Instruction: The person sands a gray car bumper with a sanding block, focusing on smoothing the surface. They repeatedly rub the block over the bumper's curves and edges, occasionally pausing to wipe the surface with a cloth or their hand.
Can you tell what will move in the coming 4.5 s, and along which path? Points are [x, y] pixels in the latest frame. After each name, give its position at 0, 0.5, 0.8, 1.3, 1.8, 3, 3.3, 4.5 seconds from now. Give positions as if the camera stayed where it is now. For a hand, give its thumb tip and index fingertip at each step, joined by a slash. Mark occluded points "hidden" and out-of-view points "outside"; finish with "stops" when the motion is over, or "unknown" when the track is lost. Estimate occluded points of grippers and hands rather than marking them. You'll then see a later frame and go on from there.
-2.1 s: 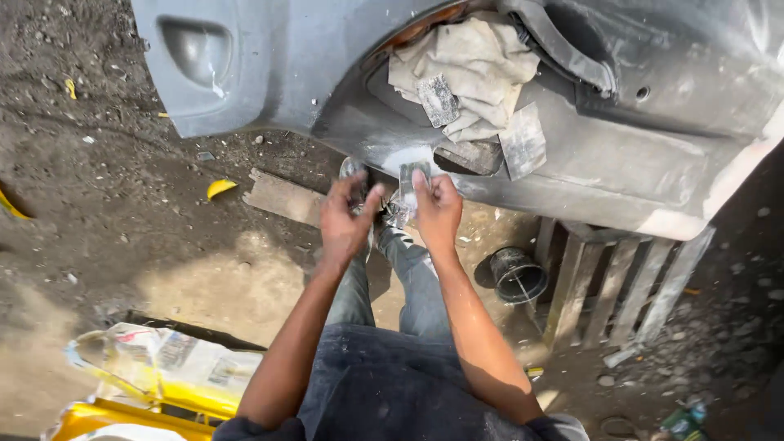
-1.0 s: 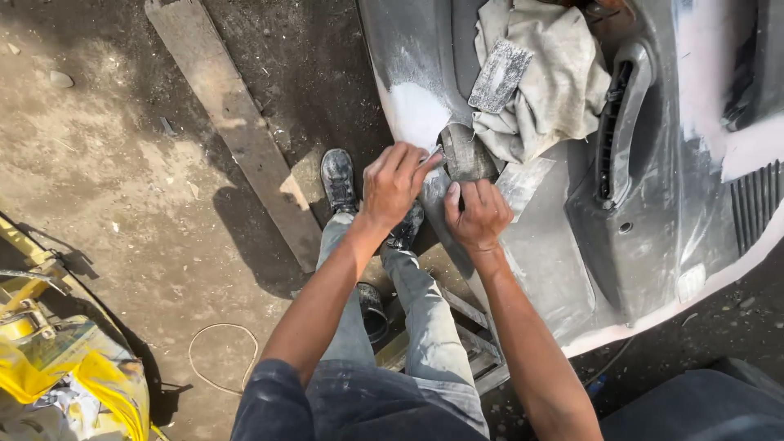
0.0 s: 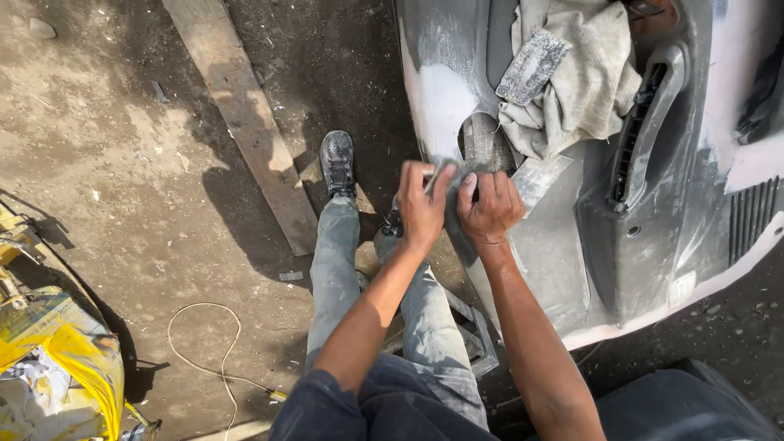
small gray sanding block: [440, 179] [434, 117] [434, 164] [404, 79] hidden hidden hidden hidden
left hand: [440, 139]/[422, 147] [443, 106]/[420, 114] [447, 141]/[428, 143] [404, 83]/[396, 58] [434, 136]/[435, 93] [426, 144]/[446, 114] [438, 172]/[456, 147] [413, 110]/[460, 89]
right hand: [471, 177]/[475, 187] [473, 180]/[476, 189] [473, 177]/[476, 186] [472, 174]/[477, 185] [474, 182]/[478, 193] [473, 174]/[477, 187] [471, 173]/[476, 185] [490, 167]/[494, 174]

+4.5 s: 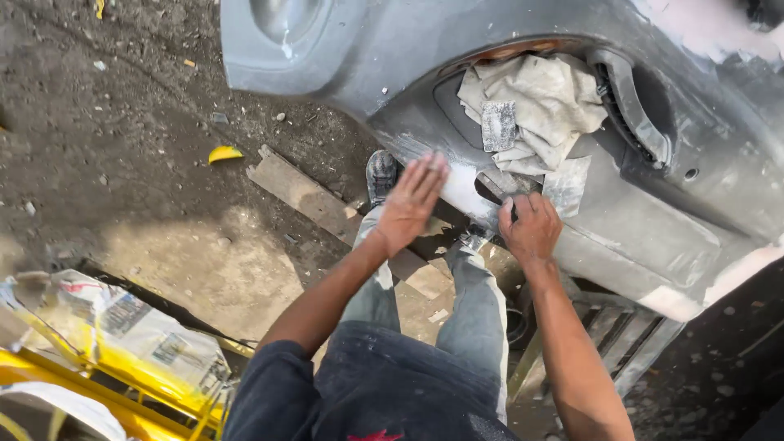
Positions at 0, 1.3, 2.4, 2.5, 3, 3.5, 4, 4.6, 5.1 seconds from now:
left hand: [430, 200]/[451, 169] [394, 116]/[388, 84] [454, 92]/[493, 51] [454, 93]/[494, 51] [454, 91]/[496, 49] [452, 89]/[494, 46] [448, 87]/[489, 42] [447, 84]/[492, 42] [451, 88]/[498, 44]
right hand: [507, 203]/[513, 207] [438, 247]/[442, 249] [425, 206]/[451, 184] [450, 222]/[475, 205] [438, 206]/[465, 191] [451, 208]/[483, 199] [420, 190]/[448, 170] [402, 181]/[443, 171] [427, 182]/[464, 172]

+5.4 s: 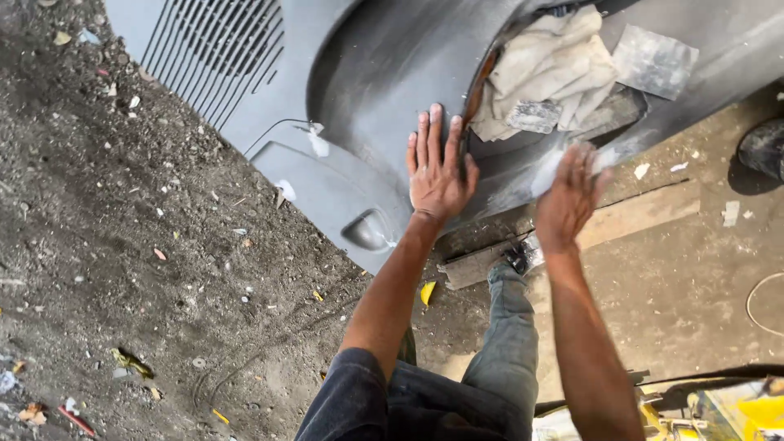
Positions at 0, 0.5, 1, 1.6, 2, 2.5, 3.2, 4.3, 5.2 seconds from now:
right hand: [546, 195]/[552, 161] [527, 195]/[537, 161] [526, 203]/[537, 170] [532, 200]/[543, 168] [541, 192]/[547, 161] [568, 181]/[582, 150] [598, 170]/[580, 143] [532, 196]/[544, 170] [540, 185]/[560, 162]

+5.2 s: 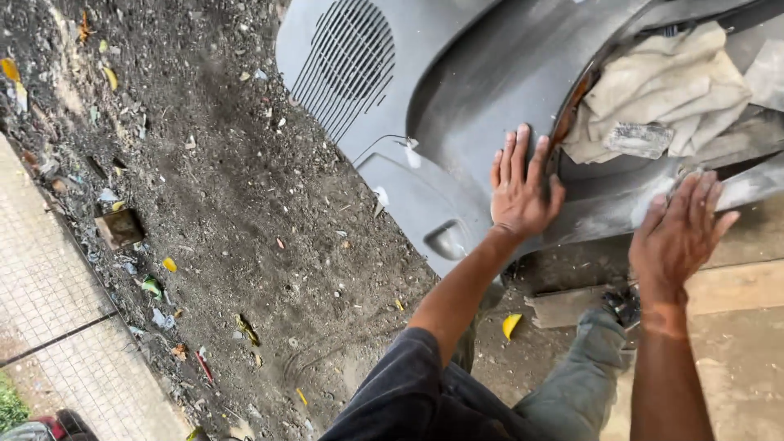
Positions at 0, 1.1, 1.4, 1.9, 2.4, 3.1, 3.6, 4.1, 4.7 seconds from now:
left hand: [555, 187]/[543, 142] [553, 181]/[538, 139] [554, 177]/[543, 135] stops
right hand: [635, 216]/[663, 194] [603, 223]/[634, 203] [598, 221]/[636, 200] [658, 198]/[689, 175] [619, 227]/[654, 207] [629, 216]/[661, 195] [645, 223]/[672, 196] [668, 207]/[710, 186] [663, 216]/[694, 193]

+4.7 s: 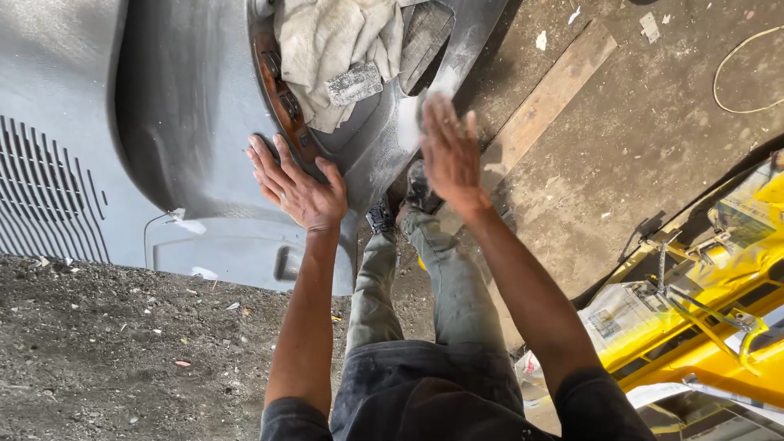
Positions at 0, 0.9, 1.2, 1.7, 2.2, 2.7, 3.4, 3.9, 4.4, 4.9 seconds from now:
small gray sanding block: hidden hidden [450, 74] [448, 71] [446, 69] [489, 116] [535, 167] [523, 161] [513, 132] [438, 131]
left hand: [316, 160]/[275, 136] [318, 161]/[274, 137] [319, 161]/[276, 136] [318, 160]/[275, 137] [319, 161]/[276, 138] [318, 163]/[274, 139] [485, 128]/[448, 86] [425, 166]/[388, 141] [473, 123]/[453, 78] [409, 171]/[383, 109]
right hand: [422, 133]/[429, 100] [427, 117]/[439, 82] [429, 119]/[437, 84] [403, 162]/[409, 125] [425, 127]/[430, 91] [416, 157]/[419, 124] [538, 176]/[528, 173] [529, 161]/[535, 144] [501, 131]/[500, 131] [431, 108]/[442, 107]

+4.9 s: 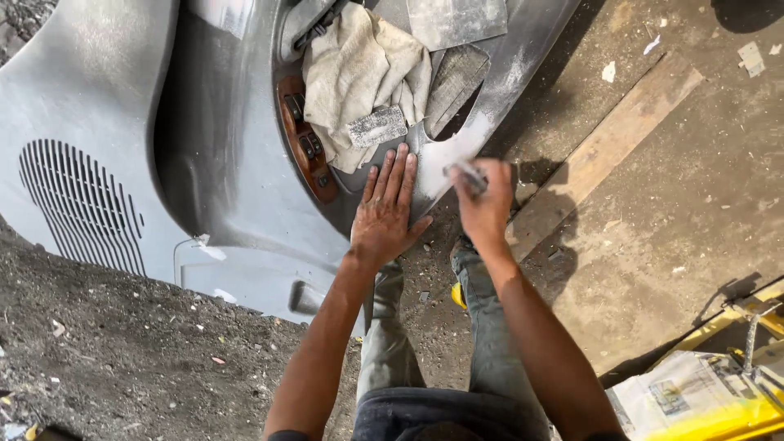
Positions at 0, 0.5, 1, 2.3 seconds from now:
small gray sanding block: [468, 178] [485, 132] [460, 174] [496, 118]
left hand: [431, 219]/[408, 155] [427, 221]/[405, 156] [427, 219]/[407, 156] [423, 177]/[428, 138]
right hand: [462, 154]/[475, 153] [461, 141]/[475, 138] [452, 151]/[469, 151] [474, 138]/[481, 138]

